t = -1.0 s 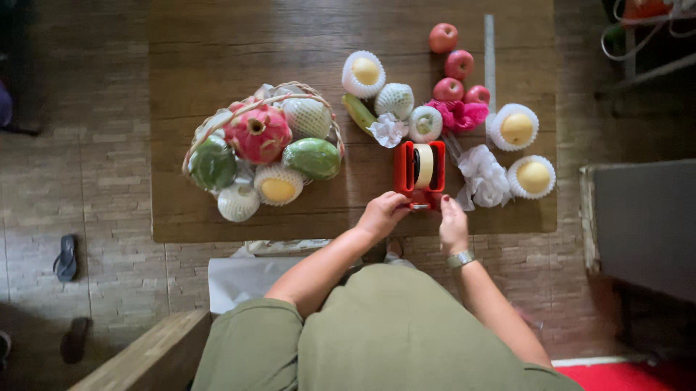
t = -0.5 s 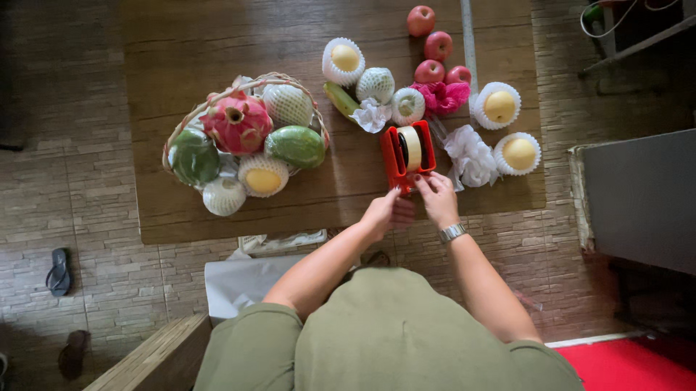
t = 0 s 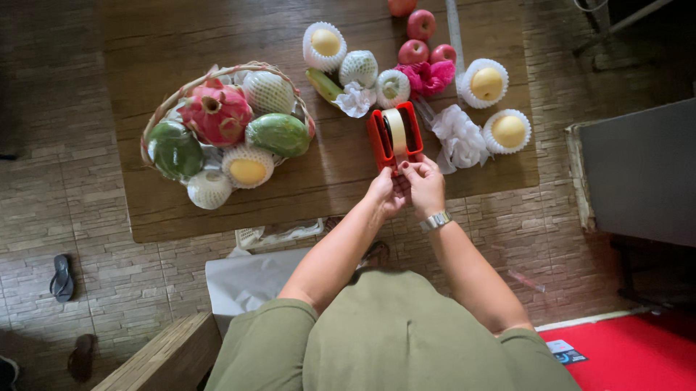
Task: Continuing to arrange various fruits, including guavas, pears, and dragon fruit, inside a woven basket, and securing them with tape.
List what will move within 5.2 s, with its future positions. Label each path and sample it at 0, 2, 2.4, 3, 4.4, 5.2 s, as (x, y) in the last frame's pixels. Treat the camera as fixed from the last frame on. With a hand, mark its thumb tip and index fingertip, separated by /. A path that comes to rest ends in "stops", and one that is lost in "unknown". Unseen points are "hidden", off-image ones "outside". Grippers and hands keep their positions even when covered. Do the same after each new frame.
strip of clear tape: (399, 163) (433, 243) (448, 262) (276, 214) (228, 122) (215, 123)
left hand: (395, 164)/(402, 176) (416, 180)/(417, 175) (365, 207)/(373, 191) (154, 270)/(123, 265) (160, 163)/(129, 153) (129, 171)/(150, 164)

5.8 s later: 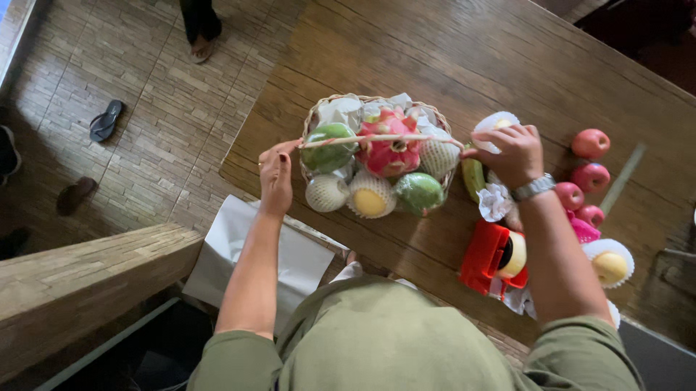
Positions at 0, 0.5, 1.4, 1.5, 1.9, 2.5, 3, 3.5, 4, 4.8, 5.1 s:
woven basket of fruit: (377, 153) (377, 153) (377, 153) (377, 153) (377, 153) (377, 153) (377, 153) (377, 153) (380, 162) (403, 195) (396, 193)
left hand: (282, 155)/(301, 141) (317, 210)/(275, 183) (332, 218)/(291, 193) (324, 224)/(286, 201) (324, 300)/(311, 285) (330, 341)/(328, 334) (325, 302)/(316, 289) (286, 206)/(282, 193) (283, 146)/(319, 144) (309, 151)/(347, 159) (298, 159)/(335, 161)
right hand: (464, 153)/(475, 135) (420, 219)/(455, 190) (486, 191)/(548, 186) (547, 174)/(616, 183) (536, 220)/(554, 207) (580, 257)/(600, 245) (664, 275)/(686, 268) (576, 227)/(591, 221) (484, 196)/(450, 171) (492, 253)/(462, 229) (494, 256)/(492, 249)

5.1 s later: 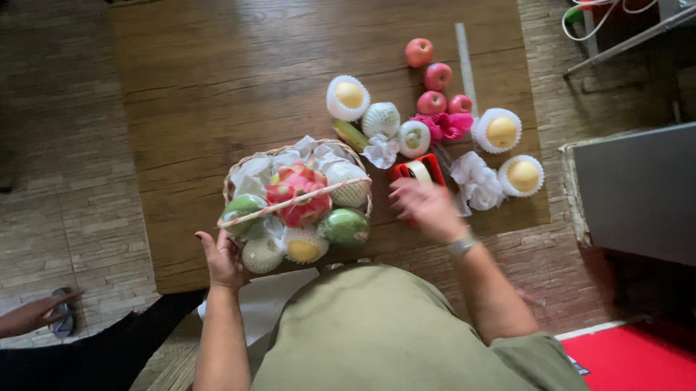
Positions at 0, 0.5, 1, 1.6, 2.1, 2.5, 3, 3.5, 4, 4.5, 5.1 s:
yellow pear in white foam net: (522, 175) (519, 175) (552, 168) (364, 262) (345, 258) (364, 186) (333, 144) (328, 146) stops
yellow pear in white foam net: (347, 98) (347, 98) (347, 98) (347, 98) (347, 98) (347, 98) (347, 98) (349, 102) (315, 94) (282, 151) (285, 151)
left hand: (198, 237)/(236, 213) (185, 251)/(200, 225) (179, 266)/(150, 247) (355, 272)/(337, 225) (342, 266)/(319, 228) (374, 255)/(359, 201) (290, 130)/(285, 104) (363, 123)/(365, 83) (336, 104)/(324, 77) (302, 153)/(289, 142) (304, 143)/(293, 141)
right hand: (400, 194)/(395, 190) (498, 177)/(536, 159) (531, 164)/(581, 157) (366, 292)/(416, 246) (349, 295)/(365, 224) (381, 218)/(381, 148) (337, 154)/(323, 126) (326, 155)/(317, 126) (330, 161)/(317, 131) (329, 159)/(313, 131) (324, 157)/(307, 129)

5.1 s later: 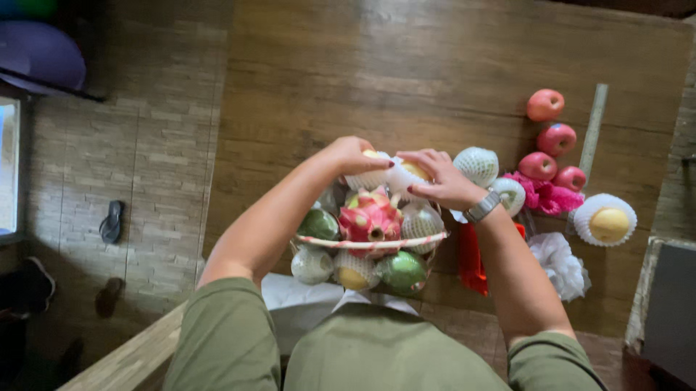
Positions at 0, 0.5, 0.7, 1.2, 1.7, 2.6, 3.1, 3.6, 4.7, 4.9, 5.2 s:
green guava in white foam net: (475, 166) (475, 166) (475, 166) (475, 166) (471, 168) (375, 118) (365, 125) (309, 179) (319, 190) (317, 186) (317, 184)
left hand: (391, 169)/(377, 159) (371, 178)/(378, 143) (369, 186)/(374, 142) (373, 184)/(393, 168) (375, 182)/(391, 171) (367, 168)/(381, 151) (367, 155)/(359, 104) (315, 190)/(297, 166) (321, 187)/(329, 170) (320, 187)/(324, 160) (324, 178)/(330, 160)
right hand: (408, 191)/(399, 155) (408, 197)/(397, 162) (411, 199)/(404, 152) (408, 194)/(412, 153) (461, 171)/(495, 158) (382, 118)/(393, 100) (363, 144)/(372, 98) (359, 173)/(354, 105) (353, 178)/(345, 149) (359, 176)/(358, 157) (360, 174)/(359, 161)

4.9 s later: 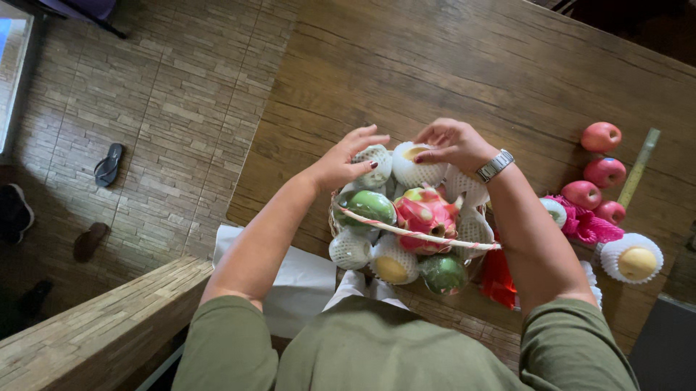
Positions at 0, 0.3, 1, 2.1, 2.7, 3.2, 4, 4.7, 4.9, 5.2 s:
left hand: (375, 167)/(386, 140) (383, 158)/(394, 142) (379, 187)/(388, 144) (391, 165)/(412, 155) (393, 164)/(417, 153) (411, 149)/(412, 149) (434, 178)/(441, 152) (438, 178)/(438, 154) (434, 173)/(440, 132) (381, 126)/(396, 106)
right hand: (416, 164)/(417, 145) (417, 163)/(418, 150) (415, 162)/(416, 149) (461, 158)/(451, 145) (454, 172)/(443, 153) (457, 166)/(447, 155) (441, 177)/(443, 151) (456, 158)/(448, 145) (438, 167)/(430, 150) (434, 169)/(426, 152)

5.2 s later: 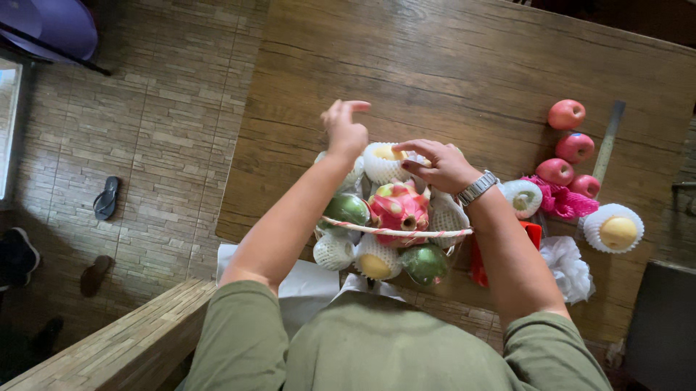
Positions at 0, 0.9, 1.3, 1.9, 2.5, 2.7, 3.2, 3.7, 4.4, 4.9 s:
left hand: (354, 130)/(366, 110) (356, 167)/(343, 160) (348, 188)/(344, 150) (347, 185)/(346, 143) (347, 189)/(347, 156) (349, 178)/(337, 143) (350, 185)/(342, 145) (350, 188)/(350, 153) (348, 183)/(358, 154) (351, 191)/(357, 143)

